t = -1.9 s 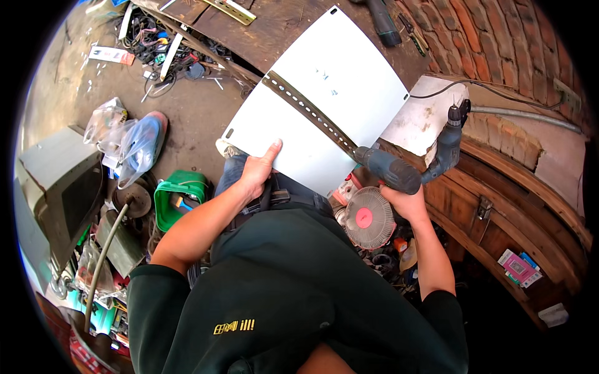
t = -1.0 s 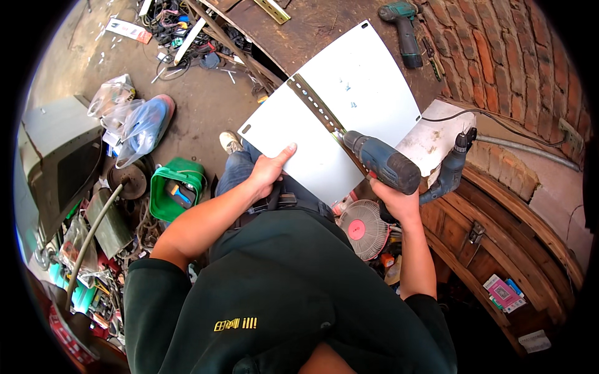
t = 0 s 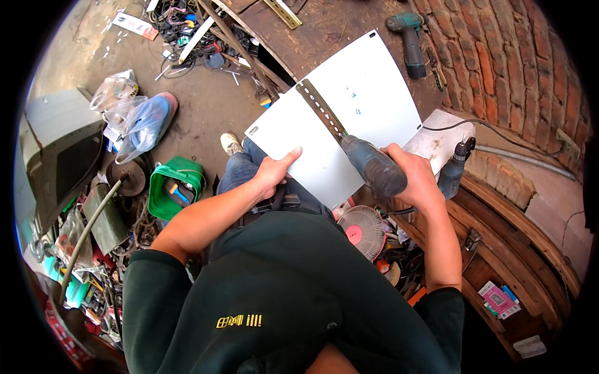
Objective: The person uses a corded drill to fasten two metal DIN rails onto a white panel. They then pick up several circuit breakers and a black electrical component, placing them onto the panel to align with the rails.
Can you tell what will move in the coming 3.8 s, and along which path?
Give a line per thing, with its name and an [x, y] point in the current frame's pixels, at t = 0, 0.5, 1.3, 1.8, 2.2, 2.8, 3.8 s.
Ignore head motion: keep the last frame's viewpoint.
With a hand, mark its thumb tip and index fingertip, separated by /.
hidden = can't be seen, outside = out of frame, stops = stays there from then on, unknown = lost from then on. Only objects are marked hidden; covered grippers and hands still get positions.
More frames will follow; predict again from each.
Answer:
blue-black cordless drill: [375, 166] [381, 147] [371, 137] [373, 130] [390, 134] [382, 135] [370, 134]
left hand: [300, 150]/[296, 161] [295, 145]/[296, 148] [287, 132]/[292, 128] [286, 132]/[291, 127] [287, 131]/[292, 127] stops
right hand: [383, 181]/[387, 156] [377, 165]/[386, 152] [378, 155]/[385, 136] [372, 152]/[377, 133] [388, 155]/[384, 138] [379, 154]/[374, 139] [378, 155]/[385, 135]

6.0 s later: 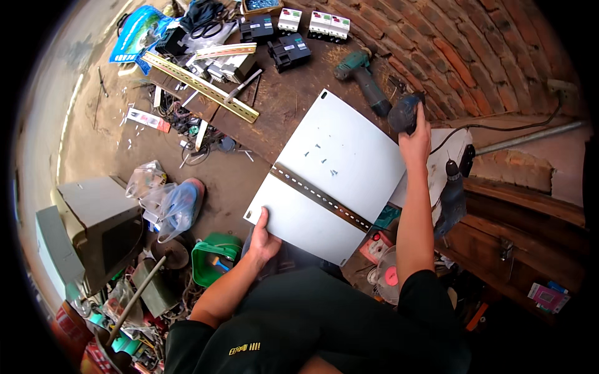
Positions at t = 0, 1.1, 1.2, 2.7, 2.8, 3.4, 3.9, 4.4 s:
white mounting panel: [325, 180] [319, 190] [321, 189] [299, 189] [300, 190] [315, 200] [322, 194] [325, 188]
blue-black cordless drill: [405, 113] [403, 128] stops
left hand: [263, 207]/[279, 205] [247, 209]/[270, 210] [245, 208]/[261, 210] [299, 102]/[292, 100] [306, 102]/[299, 100] [381, 159]/[381, 145] [384, 167]/[392, 155] [334, 195]/[345, 196]
right hand: [405, 131]/[421, 103] [363, 155]/[370, 143] [363, 154]/[370, 143] [351, 240]/[341, 237] [347, 244]/[338, 240] [305, 267]/[303, 258] [294, 252]/[295, 241] [286, 235]/[279, 223]

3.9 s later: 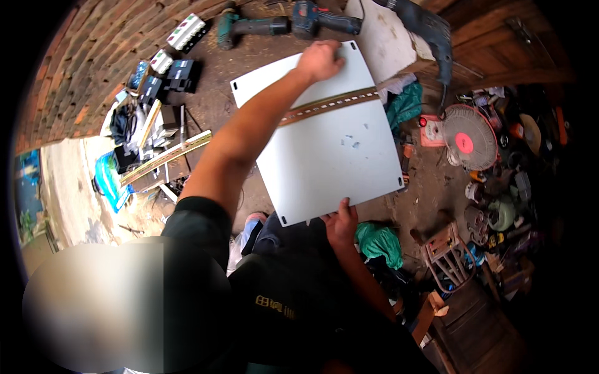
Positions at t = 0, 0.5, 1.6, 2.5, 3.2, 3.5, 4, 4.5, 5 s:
white mounting panel: [320, 131] [314, 125] [306, 118] stops
short metal DIN rail: [150, 122] [150, 122] [150, 122] [154, 125] [208, 127] [333, 160] [350, 152] stops
left hand: [342, 60]/[338, 46] [323, 123]/[333, 114] [237, 142]/[232, 138] [157, 148]/[152, 146] [194, 156]/[189, 141] [316, 172]/[322, 156] [336, 166]/[336, 144] [318, 167]/[315, 145] [320, 166]/[317, 145]
right hand: [346, 198]/[342, 188] [324, 191]/[312, 186] [317, 186]/[307, 187] [338, 181]/[322, 186] [358, 190]/[345, 198] [397, 174]/[397, 174] [374, 163]/[374, 139] stops

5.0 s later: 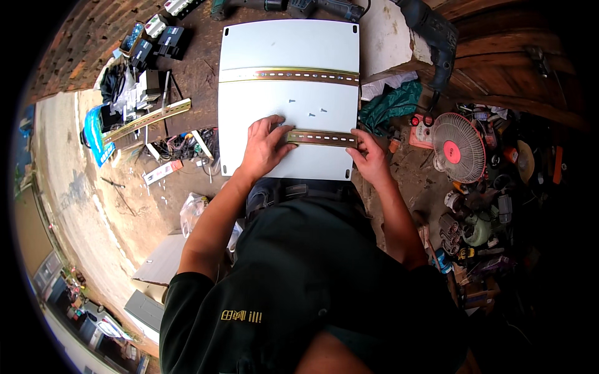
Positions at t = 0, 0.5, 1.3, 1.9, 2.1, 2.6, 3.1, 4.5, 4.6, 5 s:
short metal DIN rail: [321, 138] [321, 139] [320, 149] [308, 133] [318, 152] [317, 141] [314, 137] stops
left hand: [291, 147]/[291, 127] [292, 148]/[291, 128] [290, 160]/[287, 140] [300, 152]/[305, 145] [299, 150]/[308, 144] [286, 147]/[283, 130] stops
right hand: [349, 151]/[353, 132] [350, 150]/[353, 132] [353, 160]/[356, 143] [326, 169]/[339, 141] [346, 159]/[343, 135] [345, 152]/[347, 134] stops

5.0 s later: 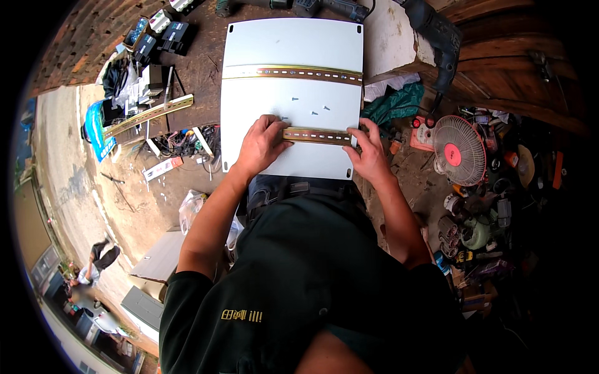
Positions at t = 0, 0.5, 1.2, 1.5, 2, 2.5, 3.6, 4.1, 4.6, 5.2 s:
blue-black cordless drill: [323, 7] [323, 7] outside outside [364, 178] [362, 176] [331, 159] [326, 155] [313, 150] [310, 148]
small screw: [285, 118] [285, 118] [284, 130] [284, 136] [284, 145] [294, 138] [296, 140] hidden hidden hidden
left hand: [287, 145]/[286, 125] [282, 143]/[276, 122] [288, 122]/[287, 115] [281, 112]/[278, 107] [267, 133]/[276, 132] [285, 138]/[293, 138] [292, 142]/[301, 139] [284, 150]/[293, 151] [266, 151]/[282, 148] [270, 150]/[287, 149]
right hand: [347, 148]/[350, 130] [361, 129]/[371, 107] [334, 10]/outside [311, 5]/outside [389, 170]/[382, 178] [357, 196]/[367, 175] [337, 186]/[346, 165] [333, 180]/[341, 158] [329, 176]/[334, 148] [331, 168]/[329, 140]

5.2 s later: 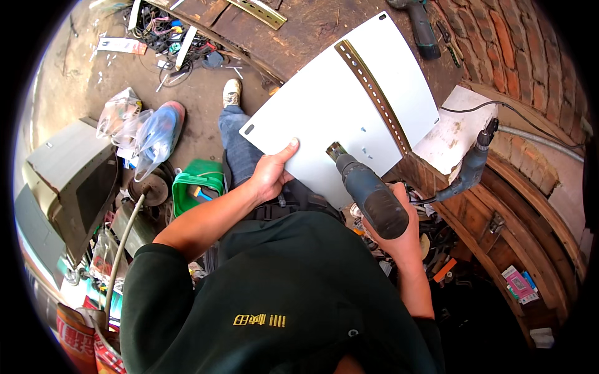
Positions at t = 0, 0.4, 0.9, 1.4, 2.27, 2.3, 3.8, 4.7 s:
blue-black cordless drill: [373, 196] [371, 197] [370, 197] [369, 194] [396, 217] [400, 219] [371, 242] [363, 220]
small screw: [363, 151] [363, 151] [363, 151] [363, 151] [363, 151] [363, 151] [348, 178] [340, 166]
left hand: [295, 140]/[301, 145] [296, 140]/[301, 144] [298, 140]/[303, 145] [298, 139]/[302, 144] [286, 140]/[290, 143] [283, 140]/[286, 142] [346, 169]/[348, 177] [336, 165]/[341, 166]
right hand: [366, 216]/[385, 198] [365, 216]/[385, 199] [369, 210]/[383, 192] [366, 210]/[383, 192] [391, 238]/[405, 212] [393, 241]/[408, 216] [355, 251]/[367, 243] [352, 235]/[371, 224]

